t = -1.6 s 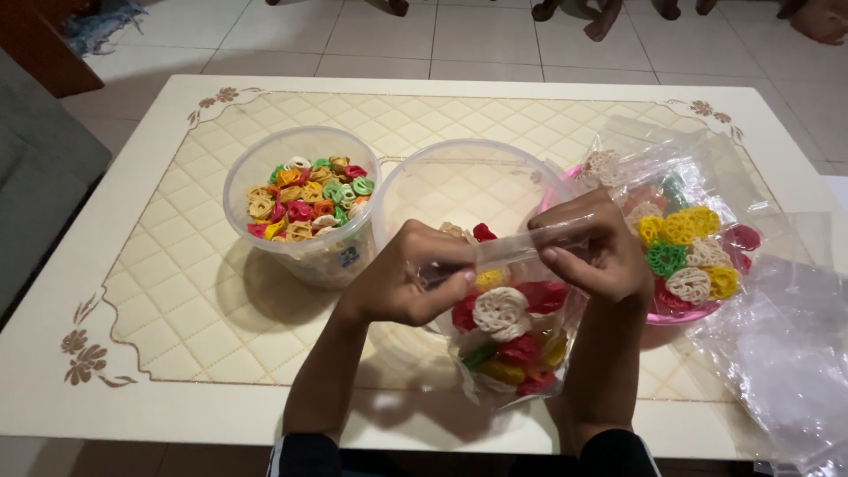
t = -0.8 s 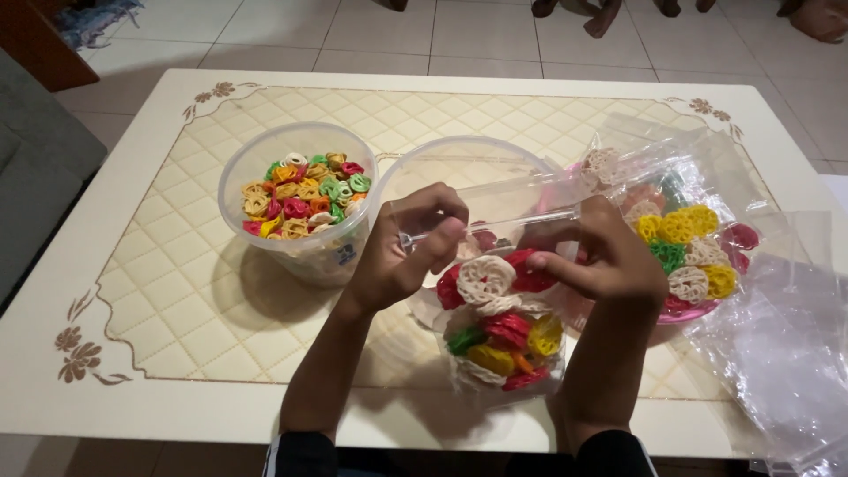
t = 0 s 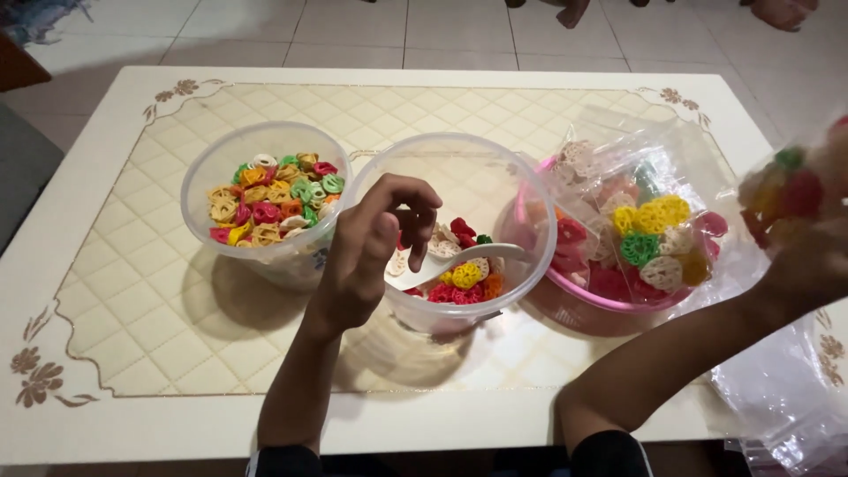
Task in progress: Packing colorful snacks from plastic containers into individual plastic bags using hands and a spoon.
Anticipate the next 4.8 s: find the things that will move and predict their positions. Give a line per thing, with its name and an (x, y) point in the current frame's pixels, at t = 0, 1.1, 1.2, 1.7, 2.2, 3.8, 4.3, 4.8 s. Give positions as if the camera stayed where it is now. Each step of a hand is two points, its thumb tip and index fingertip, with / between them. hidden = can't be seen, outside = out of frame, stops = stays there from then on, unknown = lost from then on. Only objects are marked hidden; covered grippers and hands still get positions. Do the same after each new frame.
clear bag filled with colorful snacks: (798, 186) (664, 172) (663, 175) (672, 202) stops
clear plastic zip bag: hidden hidden hidden hidden hidden (749, 318) (460, 184) (445, 210)
left hand: (393, 214)/(435, 212) (431, 218)/(445, 206) (436, 220)/(449, 207) (435, 223)/(449, 206) (446, 236)/(444, 240) (486, 285)/(486, 293) (433, 241)/(444, 244) (347, 211)/(355, 223)
right hand: (822, 212)/(834, 214) (629, 198)/(678, 141) (624, 211)/(671, 147) (642, 230)/(713, 154) (753, 331)/(810, 323) (737, 424)/(775, 337) (494, 348)/(510, 211) (564, 196)/(551, 201)

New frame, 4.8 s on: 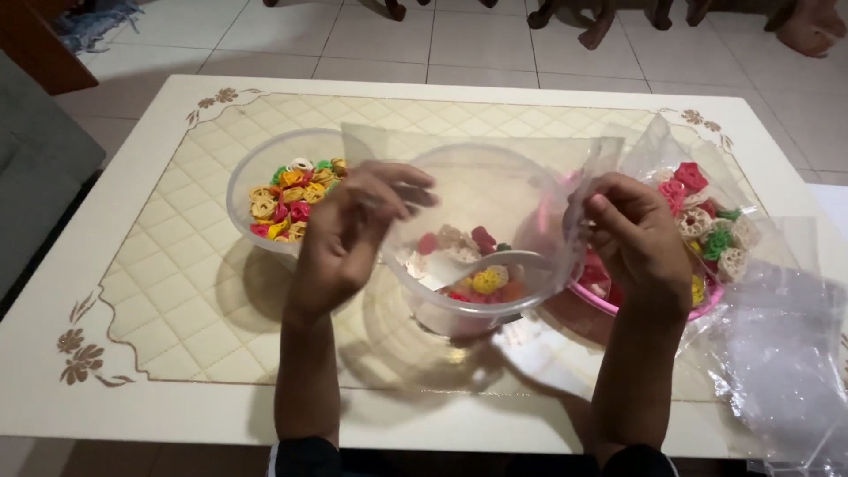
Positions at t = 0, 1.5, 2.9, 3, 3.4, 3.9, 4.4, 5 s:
clear plastic zip bag: (480, 212) (535, 255) (539, 166) (504, 164) (455, 227) (453, 227) (432, 221) (448, 199)
left hand: (392, 209)/(400, 219) (501, 313)/(527, 256) (542, 308)/(556, 228) (544, 322)/(556, 233) (520, 284)/(527, 276) (526, 252)/(532, 223) (511, 288)/(476, 172) (473, 266)/(419, 132)
right hand: (592, 205)/(579, 209) (507, 347)/(527, 315) (557, 210)/(548, 195) (559, 226)/(535, 216) (520, 298)/(500, 266) (518, 239)/(514, 212) (537, 333)/(568, 242) (557, 236)/(558, 198)

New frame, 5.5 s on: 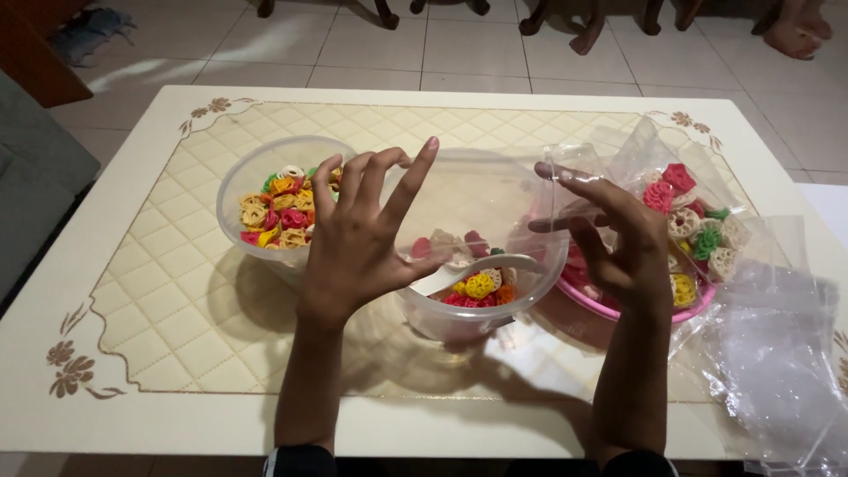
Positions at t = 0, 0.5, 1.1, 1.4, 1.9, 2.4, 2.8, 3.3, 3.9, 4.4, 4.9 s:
clear plastic zip bag: (444, 205) (401, 224) (384, 228) (383, 227) (383, 229) (377, 228) (355, 229) (369, 225) (378, 217) (372, 215) (361, 223)
white plastic spoon: (461, 269) (461, 269) (452, 282) (452, 274) (438, 255) (440, 248) (523, 183) (525, 140) (430, 270) (440, 241) (535, 199)
left hand: (456, 253)/(430, 146) (488, 272)/(444, 164) (464, 259)/(413, 153) (463, 255)/(408, 154) (464, 261)/(411, 153) (457, 251)/(402, 152) (435, 240)/(374, 153) (448, 236)/(384, 147) (456, 238)/(397, 150) (451, 234)/(390, 145) (445, 236)/(390, 153)
right hand: (568, 218)/(565, 179) (496, 249)/(475, 215) (492, 274)/(492, 276) (491, 269)/(482, 276) (496, 255)/(482, 265) (505, 235)/(489, 249) (628, 209)/(581, 184) (585, 187)/(569, 154) (461, 253)/(480, 269) (501, 232)/(493, 244) (625, 212)/(605, 206)

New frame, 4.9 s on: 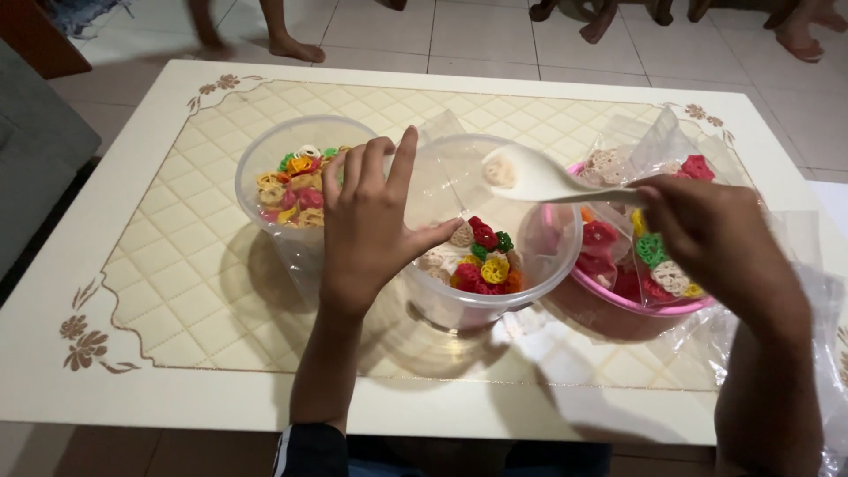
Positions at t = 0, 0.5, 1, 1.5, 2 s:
clear plastic zip bag: (378, 205) (391, 198) (395, 194) (379, 189) (386, 194)
white plastic spoon: (556, 186) (540, 155) (447, 248) (483, 206) (534, 142)
left hand: (462, 221)/(410, 133) (471, 220)/(409, 128) (472, 219)/(411, 124) (458, 211)/(392, 119) (462, 211)/(400, 122)
right hand: (648, 202)/(627, 195) (589, 194)/(581, 169) (470, 228)/(487, 247) (549, 203)/(537, 195) (628, 171)/(606, 150)

